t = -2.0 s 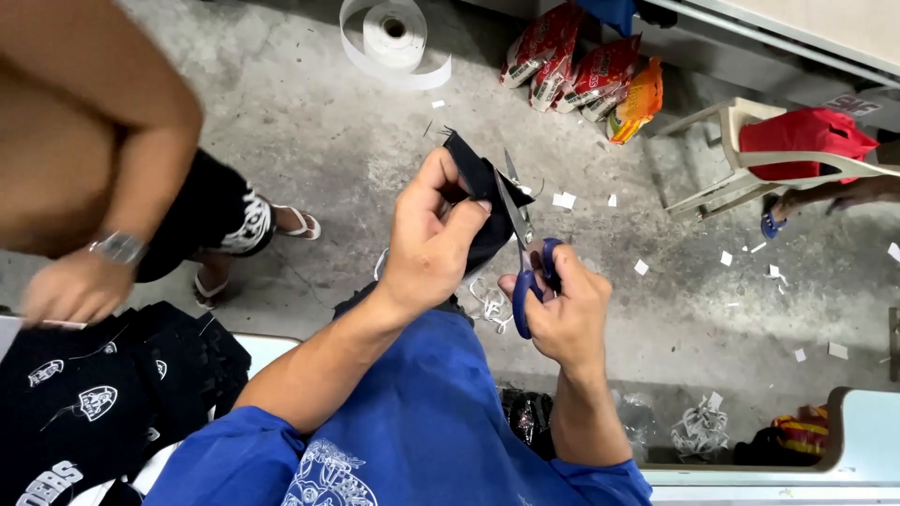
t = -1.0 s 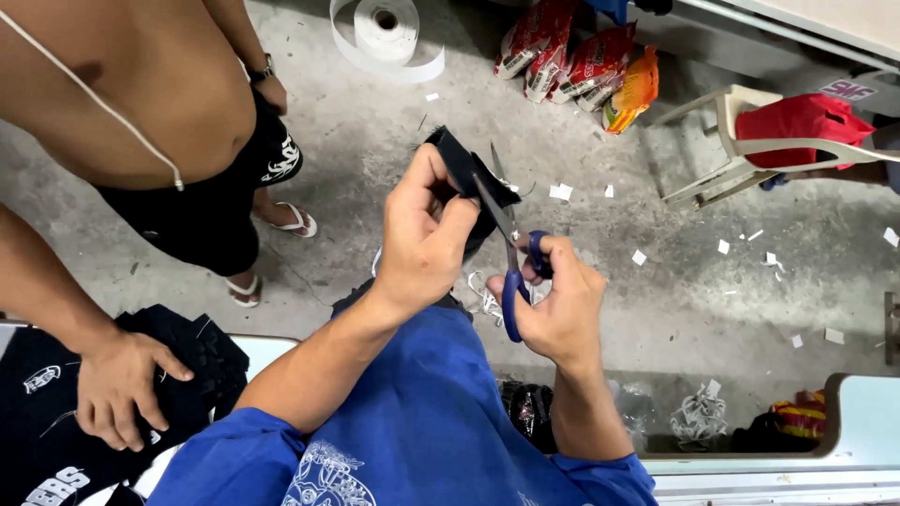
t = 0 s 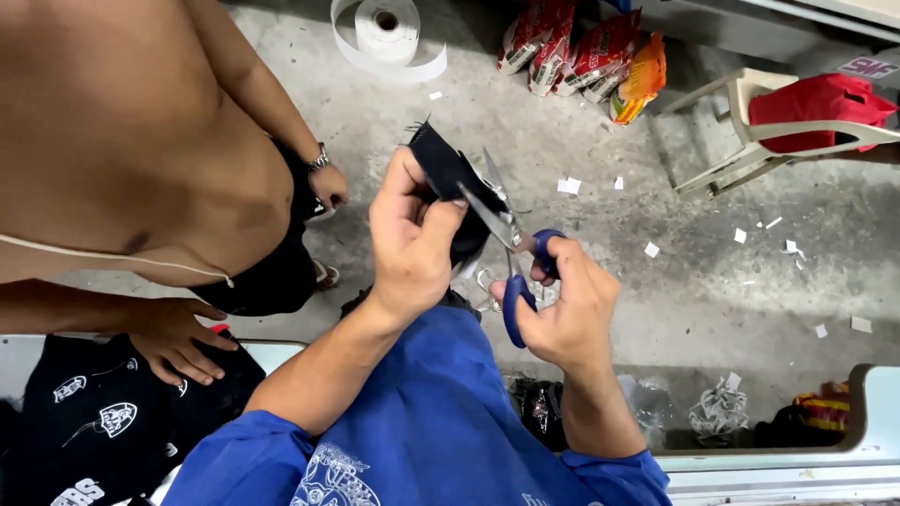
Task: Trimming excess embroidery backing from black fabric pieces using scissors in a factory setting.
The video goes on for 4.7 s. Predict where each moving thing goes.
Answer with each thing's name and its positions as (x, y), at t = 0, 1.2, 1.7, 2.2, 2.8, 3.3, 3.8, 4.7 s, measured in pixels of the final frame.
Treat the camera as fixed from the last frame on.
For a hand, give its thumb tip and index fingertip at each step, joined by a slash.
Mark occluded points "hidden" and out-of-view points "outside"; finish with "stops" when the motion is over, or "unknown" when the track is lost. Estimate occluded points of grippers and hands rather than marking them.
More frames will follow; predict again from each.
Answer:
blue-handled scissors: (516, 240) (644, 200) (657, 192) (644, 178) (650, 174) (662, 178) (702, 207) (679, 194)
black embroidered fabric piece: (461, 190) (506, 211) (509, 211) (508, 229) (511, 248) (521, 280) (548, 271) (537, 270)
left hand: (457, 195)/(452, 190) (527, 263)/(519, 255) (527, 245)/(528, 240) (516, 228)/(511, 240) (503, 222)/(501, 233) (490, 223)/(493, 231) (539, 265)/(538, 245) (540, 263)/(572, 239)
right hand: (495, 275)/(529, 252) (529, 243)/(564, 220) (536, 227)/(566, 215) (529, 223)/(558, 207) (540, 226)/(563, 207) (559, 242)/(587, 217) (574, 246)/(608, 233) (574, 249)/(599, 226)

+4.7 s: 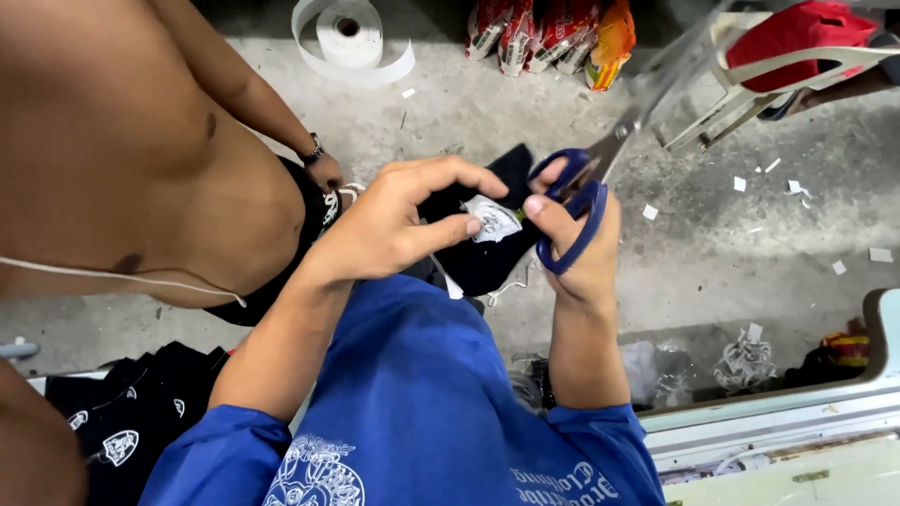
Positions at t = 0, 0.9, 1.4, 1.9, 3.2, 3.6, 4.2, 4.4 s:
blue-handled scissors: (622, 132) (558, 236) (553, 234) (547, 236) (539, 239) (679, 217) (574, 234) (584, 235)
black embroidered fabric piece: (488, 232) (459, 206) (456, 219) (450, 227) (449, 230) (467, 213) (460, 225) (454, 224)
left hand: (481, 221)/(506, 191) (454, 209)/(462, 182) (464, 217)/(456, 187) (463, 210)/(458, 183) (465, 210)/(465, 190) (453, 211)/(462, 197) (464, 203)/(468, 175) (463, 203)/(480, 179)
right hand: (527, 207)/(551, 180) (590, 249)/(594, 238) (547, 254)/(579, 243) (533, 268)/(570, 247) (524, 277)/(571, 264) (644, 236)/(615, 220) (559, 268)/(575, 237) (562, 276)/(585, 246)

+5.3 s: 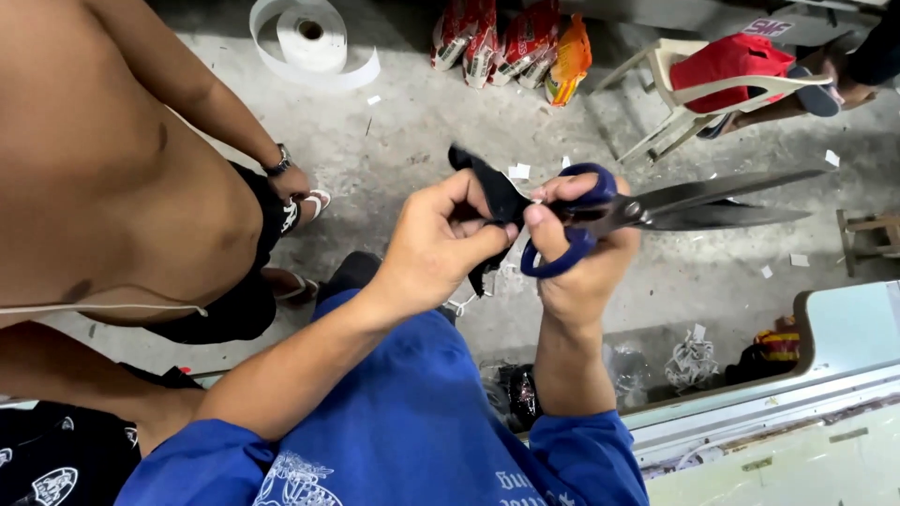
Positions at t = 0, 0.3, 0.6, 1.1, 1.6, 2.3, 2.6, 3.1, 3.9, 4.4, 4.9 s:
blue-handled scissors: (633, 211) (629, 152) (622, 152) (601, 154) (614, 139) (507, 257) (505, 243) (510, 241) (505, 251) (577, 207) (588, 212)
black embroidered fabric piece: (495, 204) (487, 197) (488, 206) (470, 207) (466, 197) (452, 206) (455, 217) (453, 221) (447, 232) (450, 236) (457, 250)
left hand: (509, 229)/(499, 214) (475, 202)/(465, 171) (496, 173)/(490, 171) (503, 208)/(498, 124) (488, 208)/(488, 176) (461, 170)/(453, 178) (464, 183)/(451, 194) (469, 182)/(463, 189) (471, 201)/(438, 210) (472, 215)/(484, 209) (481, 230)/(473, 190)
right hand: (529, 197)/(562, 188) (519, 188)/(548, 177) (517, 194)/(537, 181) (506, 199)/(524, 186) (513, 189)/(532, 174) (489, 299)/(491, 269) (498, 296)/(497, 271) (501, 295)/(505, 287) (504, 305)/(503, 301) (619, 242)/(559, 245) (514, 249)/(521, 222)

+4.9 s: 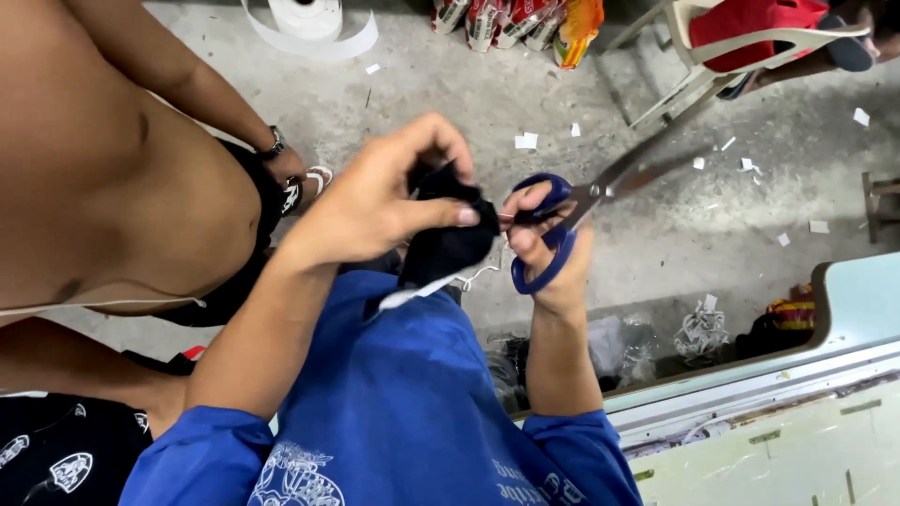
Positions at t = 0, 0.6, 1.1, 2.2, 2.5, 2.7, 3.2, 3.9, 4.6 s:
blue-handled scissors: (595, 191) (620, 175) (619, 172) (623, 167) (620, 167) (614, 159) (622, 165) (639, 127) (615, 115)
black embroidered fabric piece: (453, 236) (506, 166) (506, 160) (474, 219) (471, 223) (467, 218) (472, 185) (475, 216) (479, 172)
left hand: (478, 215)/(468, 171) (494, 179)/(477, 166) (507, 199)/(473, 153) (461, 194)/(443, 193) (448, 192)/(443, 178) (469, 190)/(469, 172) (495, 195)/(492, 189) (497, 170)/(485, 154) (477, 155)/(459, 154)
right hand: (514, 233)/(523, 203) (529, 184)/(551, 178) (522, 173)/(546, 171) (512, 186)/(531, 175) (510, 185)/(535, 172) (502, 185)/(527, 171) (504, 180)/(533, 162) (525, 171)/(541, 153) (502, 150)/(541, 134)

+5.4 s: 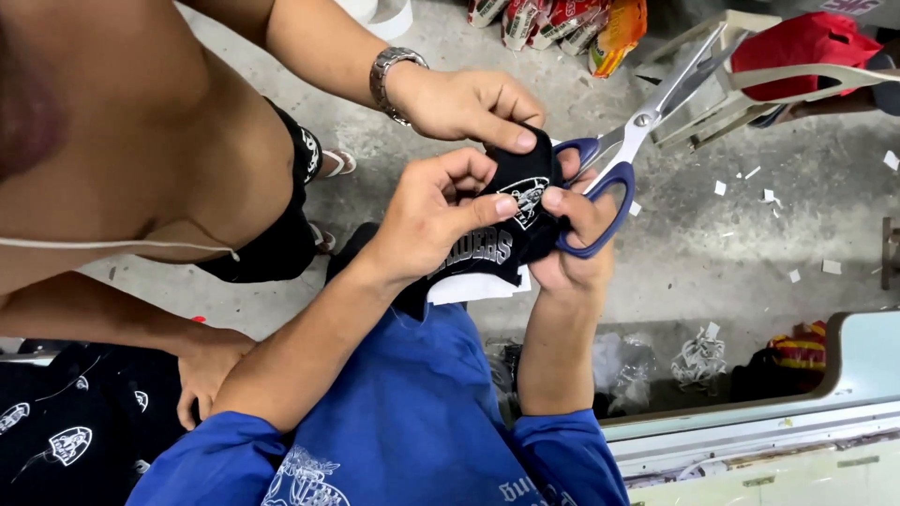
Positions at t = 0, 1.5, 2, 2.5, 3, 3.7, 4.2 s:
blue-handled scissors: (641, 122) (590, 132) (567, 146) (531, 154) (503, 194) (496, 238) (502, 230)
black embroidered fabric piece: (499, 232) (401, 170) (402, 159) (391, 174) (390, 183) (411, 168) (414, 154)
left hand: (516, 203)/(503, 195) (386, 128)/(384, 127) (382, 176)/(387, 155) (358, 198)/(372, 184) (427, 227)/(435, 214) (506, 211)/(510, 186) (504, 210)/(503, 177)
right hand: (547, 195)/(559, 162) (477, 194)/(497, 159) (462, 202)/(481, 174) (468, 217)/(475, 190) (476, 245)/(466, 221) (470, 268)/(475, 246) (473, 267)/(476, 244)

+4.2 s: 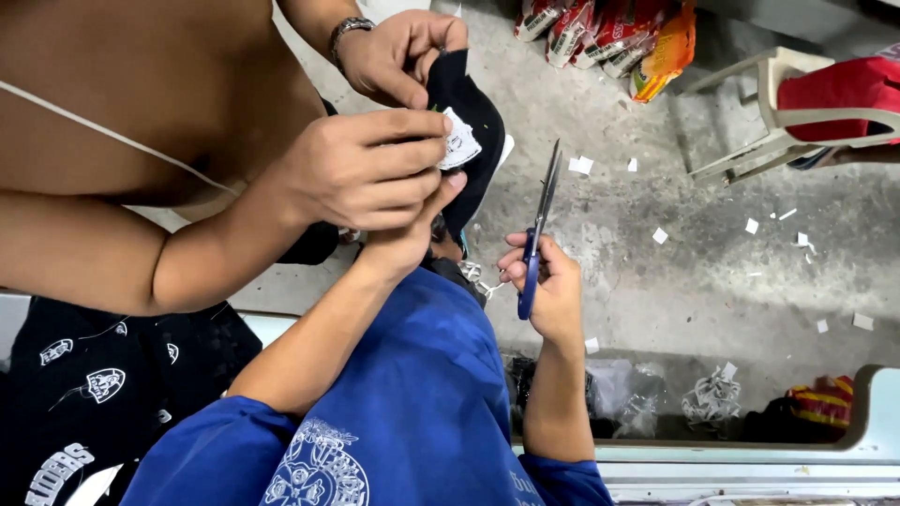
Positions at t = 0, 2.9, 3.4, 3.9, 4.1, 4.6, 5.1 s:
blue-handled scissors: (539, 228) hidden (669, 334) (608, 223) (623, 226) (651, 228) (704, 213)
black embroidered fabric piece: (467, 141) (461, 136) (471, 181) (499, 225) (508, 228) (520, 230) (525, 267)
left hand: (546, 205)/(551, 172) (467, 166)/(475, 171) (489, 195)/(470, 172) (521, 253)/(501, 249) (542, 267)/(522, 247) (538, 252)/(528, 250) (517, 236)/(522, 229)

